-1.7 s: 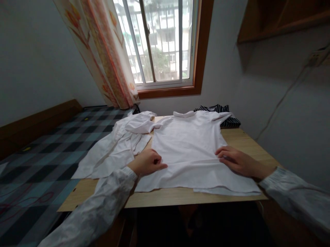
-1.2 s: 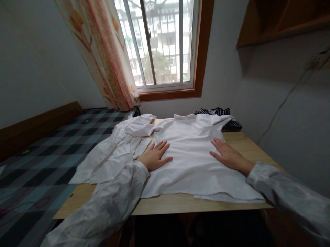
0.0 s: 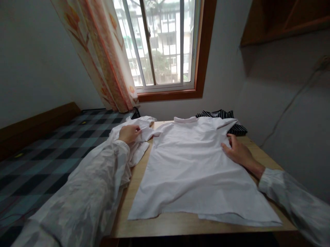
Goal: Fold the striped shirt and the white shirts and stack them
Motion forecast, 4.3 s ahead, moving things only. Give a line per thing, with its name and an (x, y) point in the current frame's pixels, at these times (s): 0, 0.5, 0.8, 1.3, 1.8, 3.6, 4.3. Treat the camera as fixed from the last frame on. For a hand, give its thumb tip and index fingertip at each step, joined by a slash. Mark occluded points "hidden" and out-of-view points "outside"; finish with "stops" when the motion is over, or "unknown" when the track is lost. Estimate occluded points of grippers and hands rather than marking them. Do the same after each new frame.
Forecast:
white long-sleeved shirt: (191, 163) (190, 164) (190, 164) (190, 163) (190, 165) (187, 164) (182, 164)
right hand: (222, 143)/(226, 136) (222, 143)/(226, 135) (223, 142)/(227, 134) (206, 146)/(203, 142) (177, 153)/(184, 156) (165, 129)/(167, 132) (162, 127)/(165, 128)

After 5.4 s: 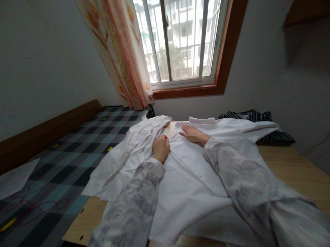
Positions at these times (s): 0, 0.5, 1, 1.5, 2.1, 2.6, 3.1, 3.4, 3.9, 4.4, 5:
white long-sleeved shirt: (200, 172) (210, 169) (210, 168) (211, 169) (207, 168) (209, 168) (209, 169) (210, 170) stops
left hand: (167, 138)/(168, 140) (173, 133)/(171, 135) (172, 132)/(170, 133) (172, 132)/(170, 134) (172, 130)/(172, 130) (191, 140)/(189, 131) (191, 142)/(188, 133) (191, 142)/(188, 133) (184, 132)/(186, 134) (212, 148)/(208, 144) (183, 144)/(180, 136)
right hand: (180, 133)/(181, 127) (228, 171)/(235, 171) (237, 184)/(233, 179) (257, 193)/(266, 193) (225, 182)/(214, 161) (253, 138)/(252, 136) (264, 121)/(269, 120) (264, 111)/(264, 107) (227, 165)/(217, 157) (220, 162)/(209, 157) (228, 152)/(220, 147)

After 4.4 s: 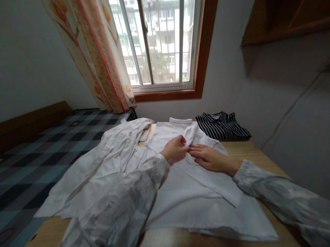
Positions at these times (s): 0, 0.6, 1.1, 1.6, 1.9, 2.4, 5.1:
white long-sleeved shirt: (189, 171) (188, 171) (188, 171) (187, 171) (187, 171) (187, 171) (179, 164)
left hand: (190, 149)/(186, 145) (162, 146)/(159, 139) (166, 154)/(162, 147) (148, 147)/(145, 143) (156, 151)/(153, 147) (154, 158)/(150, 159) (153, 129)/(151, 131)
right hand: (195, 160)/(186, 157) (203, 151)/(197, 147) (214, 145)/(209, 144) (216, 146)/(214, 145) (210, 137)/(210, 142) (215, 131)/(217, 135) unknown

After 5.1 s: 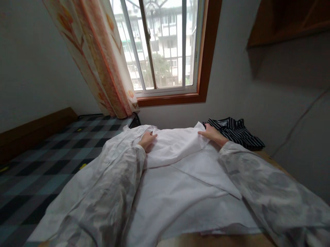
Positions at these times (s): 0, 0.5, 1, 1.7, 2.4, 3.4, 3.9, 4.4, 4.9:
left hand: (156, 136)/(155, 139) (156, 143)/(153, 145) (160, 145)/(155, 148) unknown

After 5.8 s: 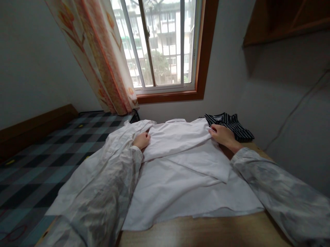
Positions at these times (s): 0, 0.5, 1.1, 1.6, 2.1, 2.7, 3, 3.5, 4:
white long-sleeved shirt: (181, 165) (181, 165) (183, 165) (181, 165) (182, 165) (185, 164) (185, 164) (182, 163) (180, 158)
left hand: (150, 136)/(150, 138) (149, 135)/(149, 138) (151, 136)/(149, 137) (158, 152)/(154, 154) (159, 167)/(152, 164) (177, 165)/(176, 154) (176, 164)/(177, 151) (173, 151)/(169, 141) (170, 146)/(167, 138)
right hand: (210, 131)/(212, 133) (208, 133)/(211, 131) (217, 130)/(217, 132) (204, 168)/(199, 156) (212, 158)/(213, 158) (201, 168)/(195, 153) (205, 174)/(197, 158) (193, 154)/(190, 142) (188, 148)/(186, 138)

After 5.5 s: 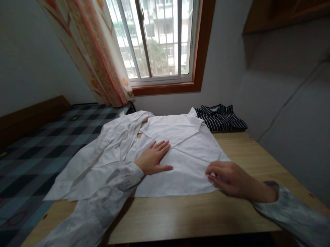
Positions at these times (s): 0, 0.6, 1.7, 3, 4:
left hand: (173, 169)/(173, 146) (182, 186)/(184, 159) (154, 171)/(155, 170) (147, 175)/(152, 166) (149, 192)/(155, 177)
right hand: (210, 178)/(209, 179) (188, 176)/(181, 156) (221, 179)/(218, 177) (214, 175)/(207, 166) (224, 182)/(219, 181)

